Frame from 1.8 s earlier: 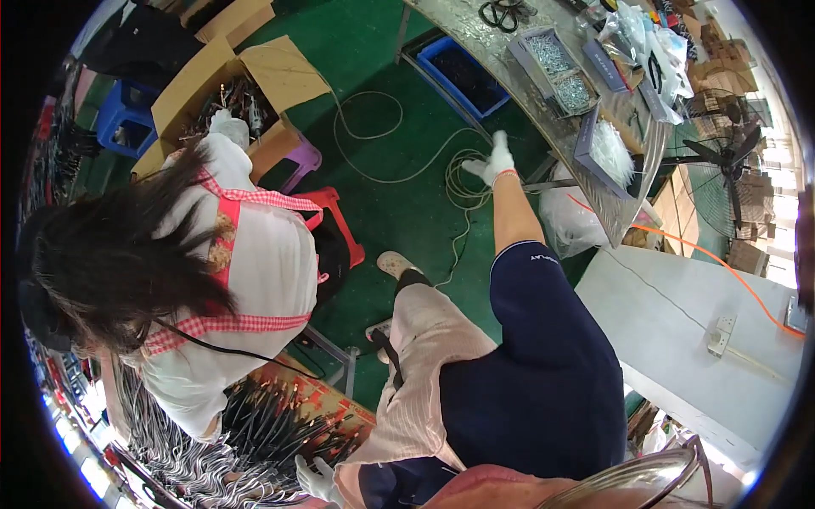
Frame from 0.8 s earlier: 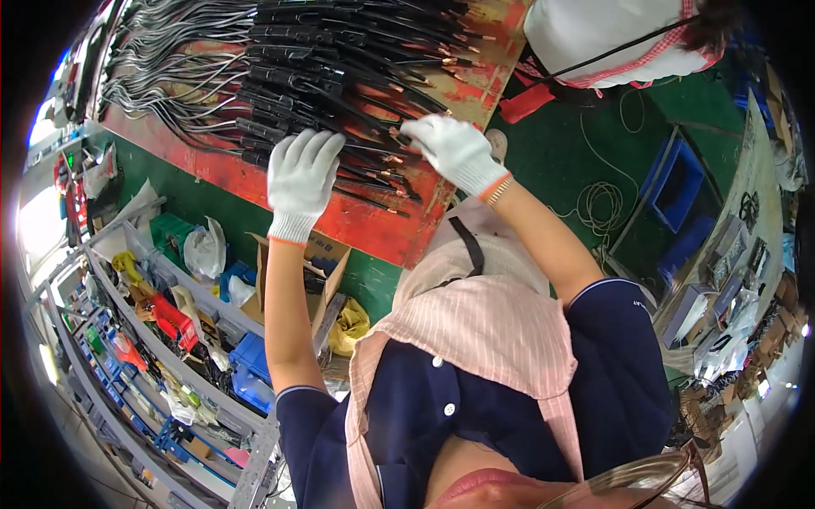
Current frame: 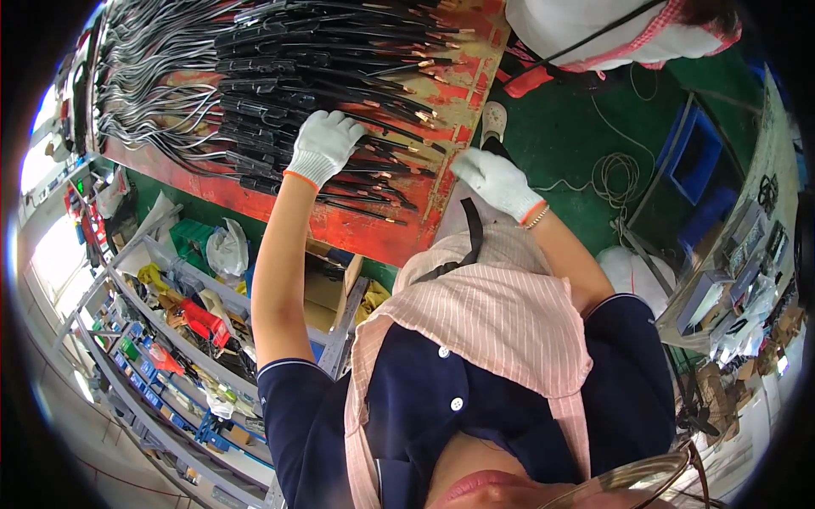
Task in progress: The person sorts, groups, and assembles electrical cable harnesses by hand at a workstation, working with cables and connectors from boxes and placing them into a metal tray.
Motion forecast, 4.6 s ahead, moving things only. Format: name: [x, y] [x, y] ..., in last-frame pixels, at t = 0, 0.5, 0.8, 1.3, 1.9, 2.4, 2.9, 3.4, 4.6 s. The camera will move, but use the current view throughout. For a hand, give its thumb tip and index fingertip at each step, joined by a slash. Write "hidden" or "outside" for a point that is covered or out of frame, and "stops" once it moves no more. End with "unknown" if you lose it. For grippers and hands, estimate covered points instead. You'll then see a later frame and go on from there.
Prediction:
left hand: [356, 147]/[359, 131] [356, 143]/[364, 131] [385, 140]/[387, 119] [359, 130]/[369, 120] [349, 143]/[354, 129] [352, 138]/[359, 122] [356, 132]/[364, 123] [352, 144]/[355, 136] [356, 143]/[362, 129]
right hand: [445, 173]/[447, 167] [431, 151]/[444, 143] [430, 149]/[444, 146] [435, 170]/[430, 155] [382, 150]/[386, 147] [377, 127]/[381, 128] [386, 166]/[385, 187] [419, 150]/[411, 153] [373, 152]/[390, 146]

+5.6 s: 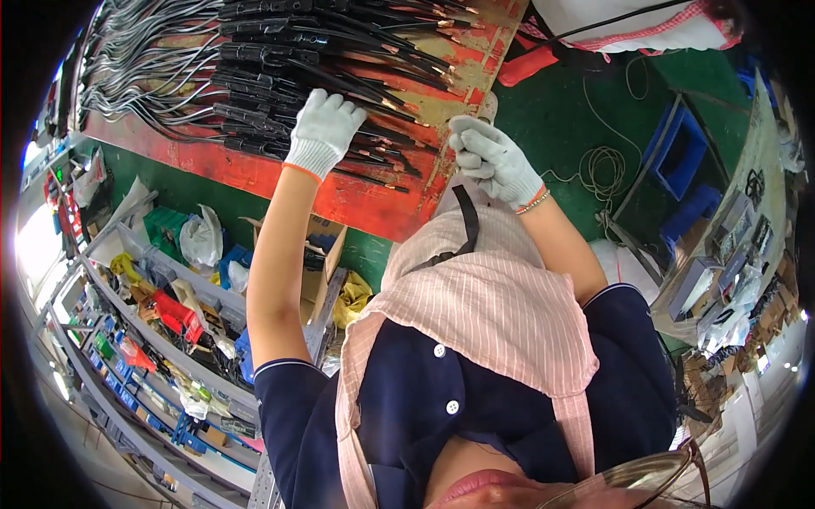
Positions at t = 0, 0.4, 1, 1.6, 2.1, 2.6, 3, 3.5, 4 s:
handful of black insulation sleeves: hidden [424, 168] [536, 168] [464, 173] [408, 179] [400, 179] [400, 181] [493, 186] hidden
left hand: [351, 121]/[356, 112] [353, 129]/[358, 116] [360, 112]/[358, 98] [351, 138]/[361, 112] [353, 150]/[357, 129] [355, 151]/[362, 131] [359, 142]/[361, 134] [353, 143]/[358, 129] [361, 144]/[361, 124]
right hand: [471, 133]/[454, 131] [417, 143]/[414, 162] [520, 161]/[512, 152] [439, 149]/[428, 151] [382, 158]/[387, 174] [375, 164]/[390, 180] [378, 159]/[382, 175] [484, 160]/[469, 170] [374, 157]/[381, 139]

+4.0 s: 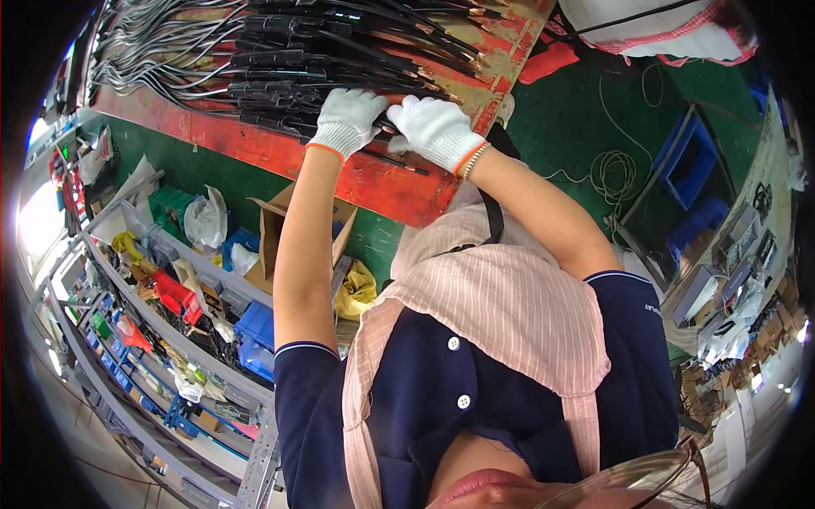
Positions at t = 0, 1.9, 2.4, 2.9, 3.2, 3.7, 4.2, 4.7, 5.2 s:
handful of black insulation sleeves: hidden [515, 145] [520, 160] [524, 174] [480, 168] [522, 173] [556, 179] [627, 171] hidden
left hand: [378, 127]/[379, 108] [371, 143]/[379, 123] [359, 144]/[376, 125] [375, 139]/[385, 117] [381, 169]/[382, 154] [377, 167]/[376, 156] [386, 160]/[384, 147] [442, 117]/[441, 101] [491, 102]/[493, 94]
right hand: [392, 140]/[400, 122] [507, 121]/[493, 125] [413, 169]/[422, 168] [514, 160]/[508, 170] [472, 142]/[460, 150] [392, 183]/[405, 179] [546, 150]/[537, 160] [643, 158]/[634, 157] [677, 170]/[662, 167]

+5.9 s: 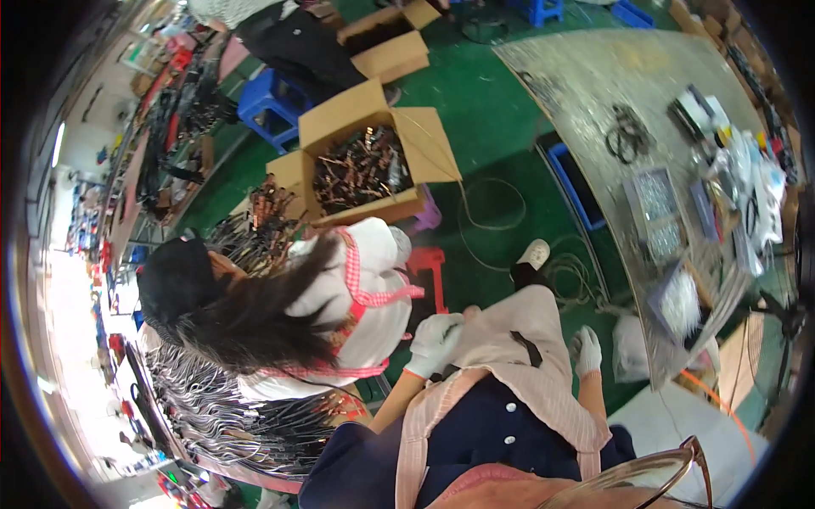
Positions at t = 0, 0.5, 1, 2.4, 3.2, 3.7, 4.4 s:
grey two-compartment box of screws: [657, 216] [657, 216] [649, 228] [583, 68] [372, 14] [322, 53] [240, 130]
left hand: [461, 328]/[463, 320] [520, 205]/[523, 198] [626, 167]/[625, 164] [545, 76]/[545, 84] [367, 37]/[366, 48] [344, 56]/[354, 68] [263, 123]/[271, 134]
right hand: [587, 329]/[586, 325] [637, 227]/[656, 236] [657, 263]/[674, 285] [605, 99]/[619, 112] outside [319, 36]/[319, 41] [230, 115]/[232, 119]

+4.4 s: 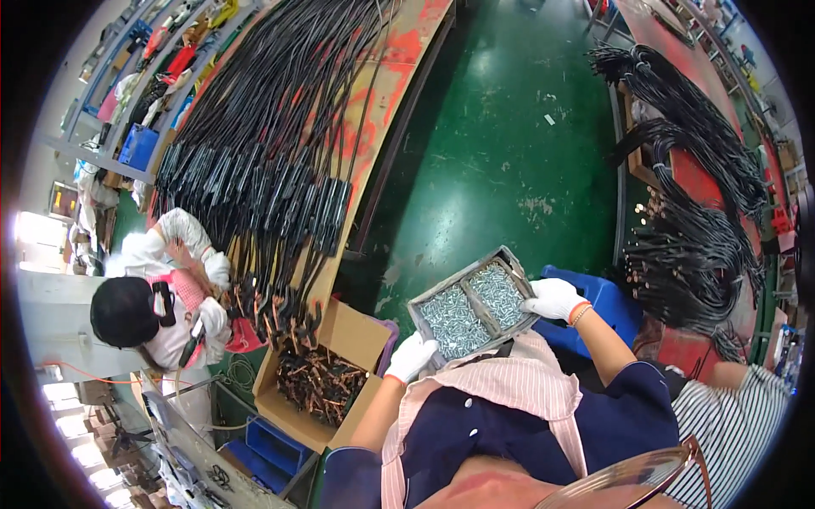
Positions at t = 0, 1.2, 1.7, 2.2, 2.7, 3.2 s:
grey two-compartment box of screws: [474, 309] [365, 108] [368, 91] stops
blue plastic stool: [588, 309] [588, 309] [588, 309] [575, 322] [538, 313] [537, 220]
left hand: [438, 344]/[433, 332] [330, 101]/[329, 100] [414, 123]/[412, 108] [406, 216]/[407, 205] [407, 207]/[405, 204] [400, 241]/[400, 233]
right hand: [525, 309]/[531, 300] [370, 146]/[395, 164] [533, 224]/[535, 232] [573, 341]/[574, 326] [503, 320]/[504, 309] [516, 245]/[511, 238]

